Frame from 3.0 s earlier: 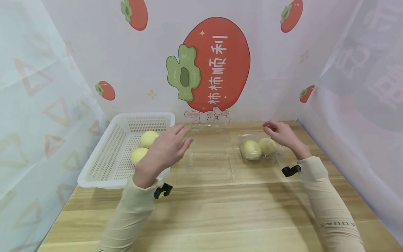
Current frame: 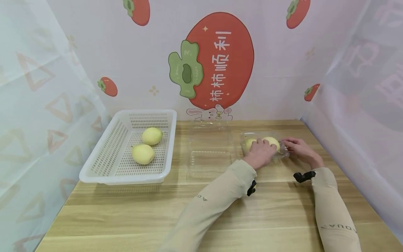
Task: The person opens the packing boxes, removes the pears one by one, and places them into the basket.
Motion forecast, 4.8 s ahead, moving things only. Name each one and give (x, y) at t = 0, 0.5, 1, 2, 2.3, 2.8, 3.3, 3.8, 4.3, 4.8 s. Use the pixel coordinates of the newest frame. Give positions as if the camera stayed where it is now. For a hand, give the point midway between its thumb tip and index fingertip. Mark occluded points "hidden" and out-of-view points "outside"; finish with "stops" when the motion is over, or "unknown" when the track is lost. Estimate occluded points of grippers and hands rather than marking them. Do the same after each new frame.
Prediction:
left hand: (269, 152) (273, 152) (273, 154) (277, 155) (278, 157) (277, 158) (278, 158) (280, 155) (281, 151) (283, 150)

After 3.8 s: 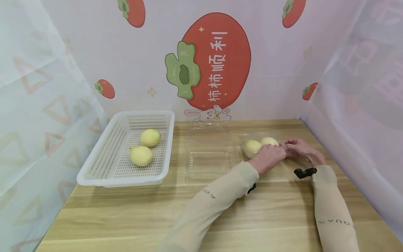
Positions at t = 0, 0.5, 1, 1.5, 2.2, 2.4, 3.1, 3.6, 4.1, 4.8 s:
left hand: (278, 155) (279, 151) (281, 150) (282, 154) (283, 151) (284, 149) (284, 144) (284, 142) (283, 140) (283, 135)

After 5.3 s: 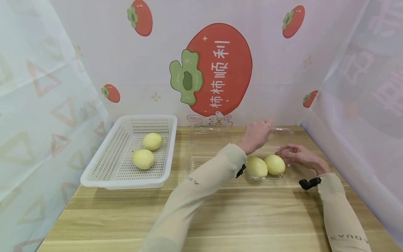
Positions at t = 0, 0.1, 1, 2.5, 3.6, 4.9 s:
left hand: (265, 130) (262, 128) (238, 121) (206, 122) (130, 133) (105, 142)
right hand: (279, 153) (279, 153) (280, 153) (282, 151) (274, 145) (266, 161)

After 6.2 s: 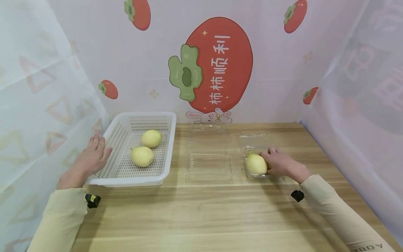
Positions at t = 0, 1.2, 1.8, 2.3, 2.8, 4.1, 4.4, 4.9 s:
round yellow pear: (270, 162) (273, 145) (244, 133) (224, 128) (201, 128) (162, 131) (155, 136) (153, 140)
right hand: (260, 166) (264, 148) (236, 135) (216, 130) (195, 131) (149, 129) (142, 133) (139, 138)

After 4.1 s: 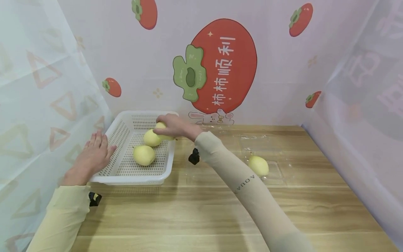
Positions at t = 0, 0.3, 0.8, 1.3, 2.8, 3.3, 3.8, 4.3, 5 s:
round yellow pear: (165, 131) (158, 135) (155, 139) (156, 143) (159, 146) stops
right hand: (152, 128) (144, 131) (141, 136) (143, 141) (151, 135) (163, 131) (175, 130) (198, 133) (225, 143)

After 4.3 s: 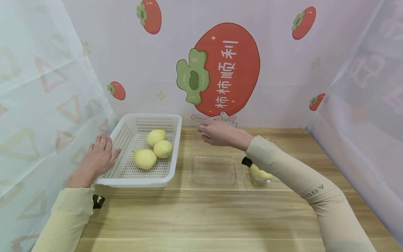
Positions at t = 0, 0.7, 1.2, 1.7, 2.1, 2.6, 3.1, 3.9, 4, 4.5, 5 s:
pale yellow pear: (262, 172) (262, 172) (262, 172) (262, 172) (261, 168) (259, 168) (259, 168) (262, 162) (262, 158) (257, 151) (241, 143)
right hand: (201, 136) (228, 146) (244, 153) (250, 162) (251, 166) (249, 169) (248, 168) (252, 160) (253, 158) (248, 152) (232, 145)

